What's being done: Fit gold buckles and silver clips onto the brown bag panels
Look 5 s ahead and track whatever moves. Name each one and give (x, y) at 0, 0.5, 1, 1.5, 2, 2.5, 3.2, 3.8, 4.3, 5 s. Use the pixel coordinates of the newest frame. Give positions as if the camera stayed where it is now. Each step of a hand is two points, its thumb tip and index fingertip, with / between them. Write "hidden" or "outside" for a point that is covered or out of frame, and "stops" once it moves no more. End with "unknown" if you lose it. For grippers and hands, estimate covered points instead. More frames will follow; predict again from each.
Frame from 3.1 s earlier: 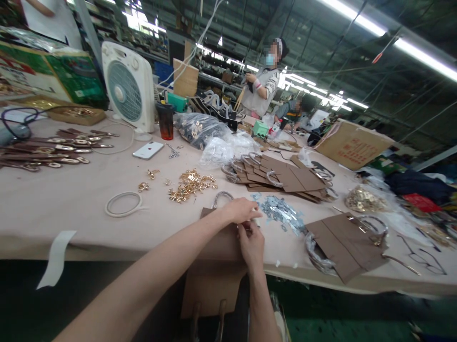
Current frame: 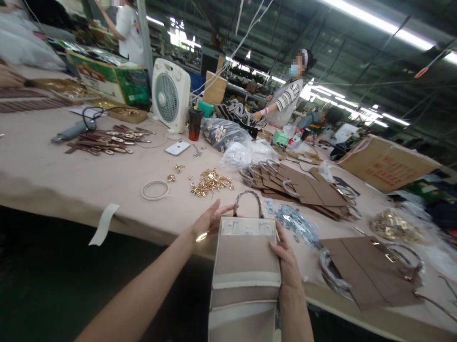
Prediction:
brown bag panel with handle and beige lining: (246, 280) (241, 273) (236, 272) (235, 272) (233, 271) (235, 268) (234, 265) (232, 267) (235, 261) (238, 270)
left hand: (226, 203)/(239, 208) (231, 225)/(233, 202) (240, 228)/(240, 218) (240, 224)/(238, 219) (239, 225)/(237, 224) (240, 223)/(238, 219) (241, 223)/(240, 217) (244, 223)/(243, 217) (245, 225)/(245, 217) (252, 225)/(256, 220)
right hand: (273, 242)/(275, 221) (261, 225)/(266, 214) (254, 223)/(250, 218) (257, 224)/(250, 217) (256, 226)/(250, 217) (245, 219)/(240, 218) (247, 216)/(243, 215) (256, 236)/(252, 231) (296, 230)/(292, 225) (305, 231)/(301, 226)

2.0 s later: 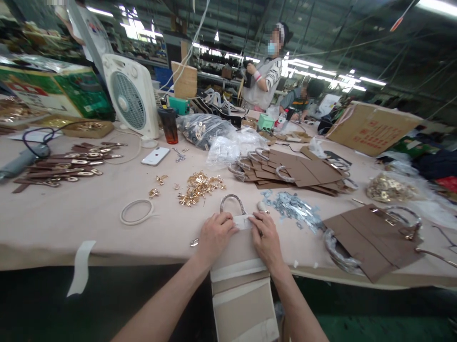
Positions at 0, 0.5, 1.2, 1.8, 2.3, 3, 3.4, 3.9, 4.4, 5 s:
brown bag panel with handle and beige lining: (241, 280) (242, 278) (239, 275) (238, 276) (241, 268) (245, 277) stops
small silver clip: hidden hidden hidden hidden hidden hidden hidden (286, 218) (258, 218) (253, 221)
left hand: (237, 229)/(235, 229) (238, 227)/(236, 224) (239, 227)/(237, 221) (242, 226)/(241, 220) (244, 228)/(242, 219) (252, 226)/(255, 219) (258, 224)/(255, 221) (257, 224)/(254, 221) (258, 228)/(254, 221) (258, 228)/(253, 220)
right hand: (256, 226)/(248, 218) (242, 223)/(237, 223) (244, 219)/(240, 218) (257, 238)/(252, 234) (298, 220)/(293, 215) (307, 218)/(302, 214) (289, 219)/(284, 214) (287, 218)/(286, 218) (260, 218)/(258, 218) (255, 218)/(252, 217)

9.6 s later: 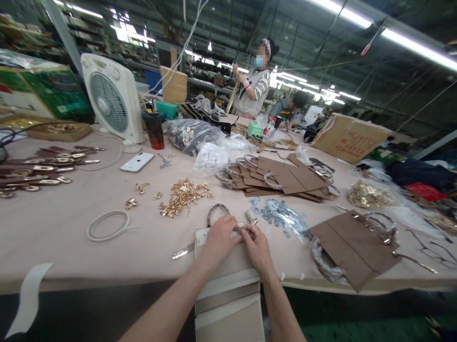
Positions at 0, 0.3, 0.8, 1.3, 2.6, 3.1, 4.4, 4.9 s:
left hand: (242, 236)/(240, 232) (242, 237)/(240, 232) (243, 239)/(242, 234) (238, 232)/(242, 232) (236, 234)/(241, 229) (223, 242)/(223, 232) unknown
right hand: (243, 230)/(240, 230) (244, 231)/(241, 232) (246, 233)/(243, 234) (245, 231)/(242, 234) (247, 236)/(245, 226) (255, 234)/(254, 227) (274, 232)/(271, 230) (275, 247)/(269, 245)

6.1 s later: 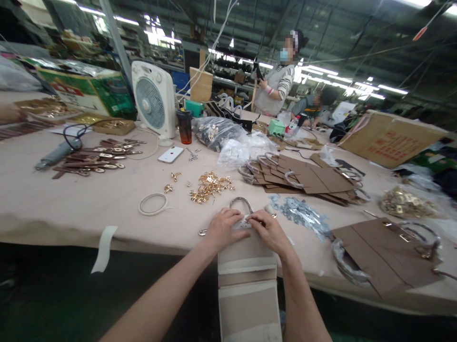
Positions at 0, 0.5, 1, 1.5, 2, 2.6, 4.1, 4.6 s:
small silver clip: hidden hidden hidden hidden hidden (293, 239) (221, 226) (220, 228)
left hand: (248, 234)/(247, 218) (248, 233)/(246, 219) (246, 232)/(245, 218) (248, 234)/(244, 217) (246, 230)/(245, 215) (229, 234)/(228, 222) (230, 235)/(227, 219) (228, 234)/(227, 218)
right hand: (251, 221)/(247, 222) (244, 220)/(238, 221) (244, 220)/(238, 219) (280, 219)/(276, 215) (299, 235)/(297, 234) (289, 239)/(289, 237) (226, 225)/(224, 227) (225, 223)/(223, 224)

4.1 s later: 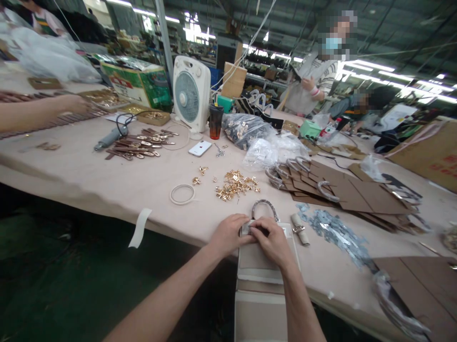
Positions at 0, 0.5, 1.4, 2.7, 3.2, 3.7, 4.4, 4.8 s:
grey wrapped pressing tool: (299, 229) (299, 229) (299, 229) (317, 229) (309, 237) (301, 240) (296, 232) (295, 221)
left hand: (255, 239)/(253, 222) (253, 237)/(253, 221) (272, 244)/(287, 236) (283, 246)/(289, 235) (286, 245)/(290, 233) (285, 245)/(289, 235) (284, 244)/(286, 235) (286, 247)/(285, 225)
right hand: (253, 228)/(251, 230) (251, 226)/(249, 226) (286, 254)/(283, 252) (320, 233)/(317, 223) (328, 225)/(321, 230) (330, 235)/(315, 245) (317, 225)/(303, 234) (304, 208)/(295, 220)

